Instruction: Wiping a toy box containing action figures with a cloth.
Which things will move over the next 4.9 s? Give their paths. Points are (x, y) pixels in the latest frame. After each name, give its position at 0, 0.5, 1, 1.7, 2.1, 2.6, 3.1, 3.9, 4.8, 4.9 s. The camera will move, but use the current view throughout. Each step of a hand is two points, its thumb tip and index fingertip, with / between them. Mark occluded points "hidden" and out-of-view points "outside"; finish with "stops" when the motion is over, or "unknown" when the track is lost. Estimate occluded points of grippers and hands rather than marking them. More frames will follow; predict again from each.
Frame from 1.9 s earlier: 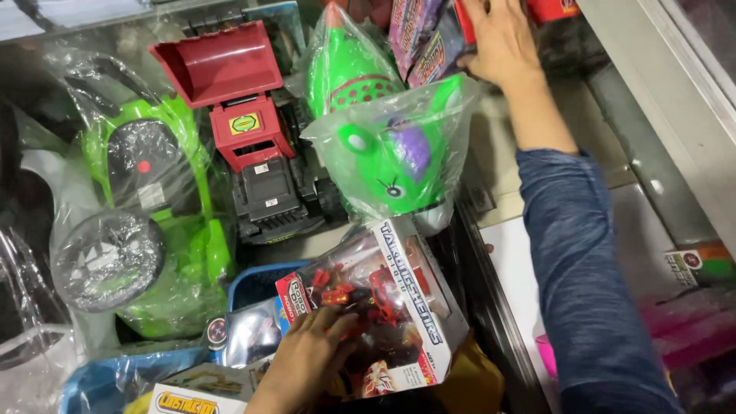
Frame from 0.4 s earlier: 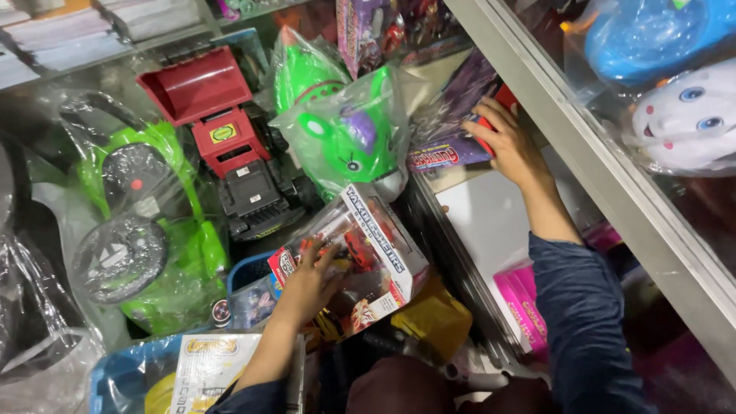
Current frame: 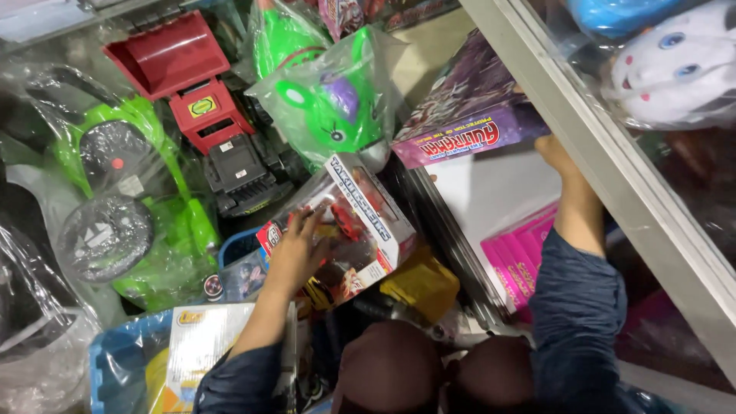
Aultraman action figure box: (471, 106) (442, 149) (437, 229) (373, 317) outside (292, 390) (395, 412) outside outside outside
yellow cloth: (421, 285) (421, 285) (421, 285) (421, 285) (417, 306) (426, 314) (498, 374) outside outside outside
left hand: (328, 242)/(321, 206) (354, 235)/(338, 184) (355, 238)/(360, 202) (177, 400)/(128, 374) outside outside outside outside outside outside
right hand: (545, 137)/(535, 93) (514, 193)/(522, 156) (478, 276)/(529, 252) (451, 360)/(444, 322) (449, 342)/(452, 310) (469, 357)/(476, 329) outside outside outside outside

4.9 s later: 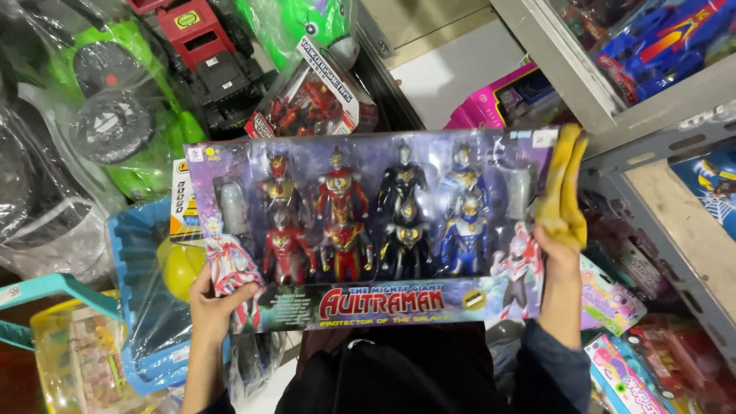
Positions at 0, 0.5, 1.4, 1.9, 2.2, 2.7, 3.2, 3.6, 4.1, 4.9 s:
yellow cloth: (563, 190) (569, 148) (562, 259) (559, 264) (570, 166) (567, 239) (556, 277) (565, 190) (567, 158) (554, 152)
left hand: (256, 289)/(238, 261) (255, 286)/(238, 259) (259, 286)/(233, 248) (260, 287)/(233, 245) (266, 289)/(243, 249) (263, 291)/(242, 255) (258, 289)/(231, 251) (265, 288)/(242, 252) stops
right hand: (540, 241)/(572, 196) (551, 196)/(575, 149) (544, 269)/(549, 237) (547, 270)/(548, 241) (547, 206)/(575, 153) (550, 260)/(564, 211) (555, 291)/(551, 264) (545, 220)/(564, 168) (558, 198)/(561, 156) (538, 194)/(553, 124)

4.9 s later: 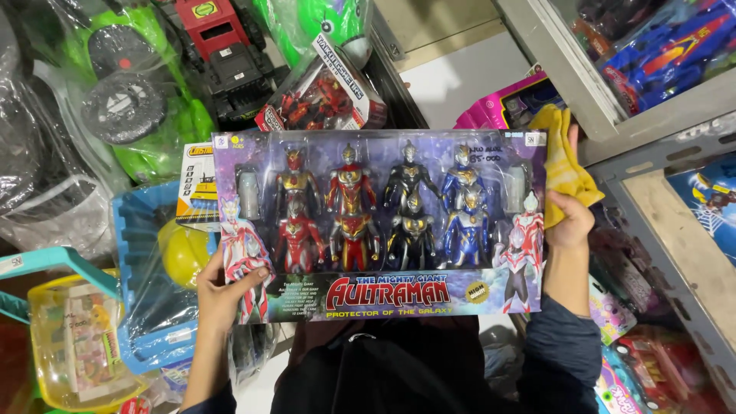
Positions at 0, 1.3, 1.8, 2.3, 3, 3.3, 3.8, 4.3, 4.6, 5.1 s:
Aultraman action figure box: (382, 224) (384, 222) (375, 222) (378, 190) (371, 170) (411, 163) (427, 183) (388, 176) (413, 181) (416, 181)
yellow cloth: (563, 163) (556, 277) (547, 273) (552, 248) (562, 120) (604, 46) (583, 39) (508, 163) (551, 89) (559, 90)
left hand: (264, 273)/(246, 237) (266, 269)/(250, 237) (259, 274)/(240, 243) (277, 297)/(260, 276) (185, 292)/(178, 253) (268, 296)/(256, 254) (331, 316)/(292, 253) (338, 311)/(301, 256) (342, 315)/(307, 254) (342, 315)/(307, 254)
right hand: (547, 201)/(567, 134) (551, 291)/(556, 237) (539, 291)/(547, 236) (549, 250)/(581, 203) (541, 132)/(571, 95) (578, 58)/(592, 34) (566, 61)/(572, 38) (499, 175)/(496, 152) (534, 120)/(529, 102) (536, 126)/(537, 104)

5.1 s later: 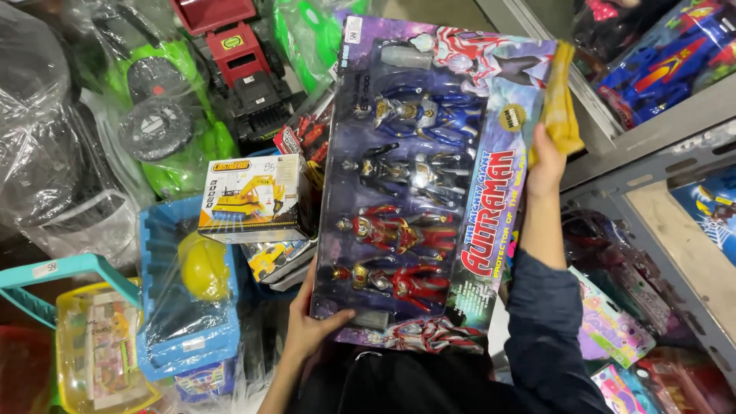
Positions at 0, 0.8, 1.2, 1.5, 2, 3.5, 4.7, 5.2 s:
yellow cloth: (560, 103) (570, 98) (509, 278) (548, 144) (506, 258) (493, 327) (538, 162) (514, 215)
right hand: (539, 137)/(540, 116) (545, 141)/(551, 125) (490, 298)/(514, 256) (527, 171)/(550, 138) (487, 281)/(512, 222) (476, 342)/(496, 297) (522, 189)/(546, 129) (501, 244)/(516, 204)

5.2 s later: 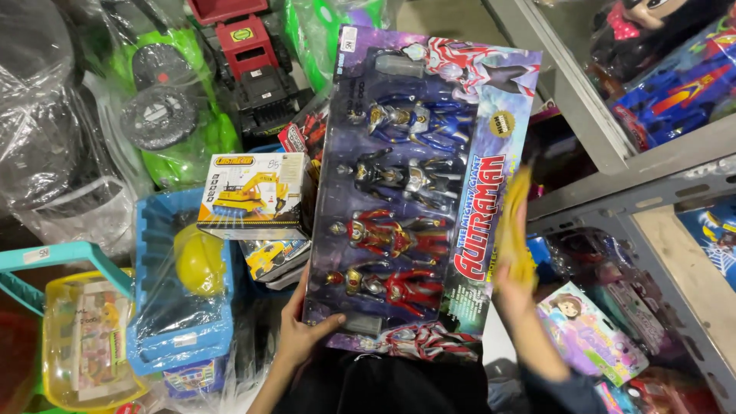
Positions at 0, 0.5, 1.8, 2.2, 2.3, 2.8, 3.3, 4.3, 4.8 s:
Aultraman action figure box: (414, 195) (425, 202) (404, 184) (414, 184) (410, 175) (404, 206) (411, 242) (390, 254) (392, 258)
yellow cloth: (514, 232) (558, 129) (505, 270) (515, 323) (524, 305) (579, 231) (562, 192) (560, 217) (566, 252)
left hand: (345, 320)/(315, 264) (344, 325)/(319, 266) (344, 315)/(314, 266) (354, 312)/(321, 263) (360, 311)/(321, 262) (228, 179)/(232, 148) (275, 244)/(272, 191) (262, 281)/(255, 242) (265, 284)/(255, 245)
right hand: (499, 261)/(516, 220) (532, 160)/(563, 105) (494, 301)/(508, 268) (484, 333)/(510, 294) (491, 320)/(514, 283) (568, 260)/(558, 210) (574, 220)/(559, 195) (543, 258)/(548, 241) (557, 275)/(558, 258)

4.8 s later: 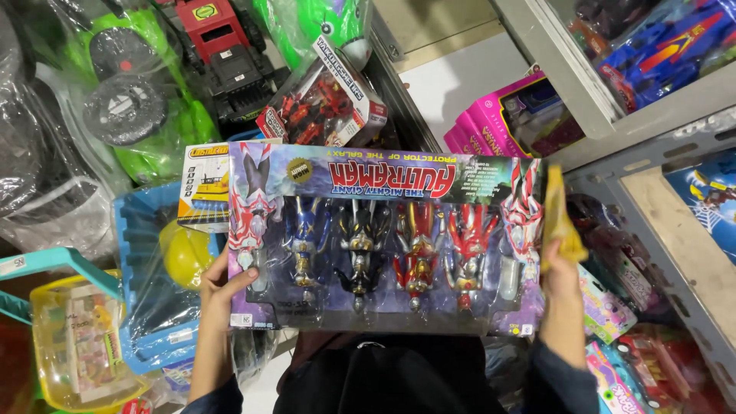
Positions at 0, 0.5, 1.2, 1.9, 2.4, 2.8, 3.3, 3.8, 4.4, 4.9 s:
Aultraman action figure box: (385, 237) (382, 238) (384, 235) (386, 235) (382, 237) (382, 234) (392, 233) (384, 233) (381, 237) (385, 220)
yellow cloth: (560, 219) (548, 282) (556, 282) (562, 228) (547, 289) (553, 189) (565, 185) (549, 288) (525, 324) (553, 230)
left hand: (255, 274)/(241, 234) (254, 272)/(242, 233) (257, 272)/(245, 235) (259, 270)/(252, 239) (255, 272)/(247, 242) (258, 272)/(248, 237) (266, 270)/(253, 234) (262, 269)/(254, 239) stops
right hand: (551, 242)/(552, 224) (549, 292)/(541, 276) (552, 264)/(533, 249) (555, 242)/(551, 225) (550, 276)/(539, 268) (544, 216)/(547, 190) (558, 212)/(563, 180) (544, 297)/(549, 275) (528, 309)/(531, 296) (530, 250)/(551, 206)

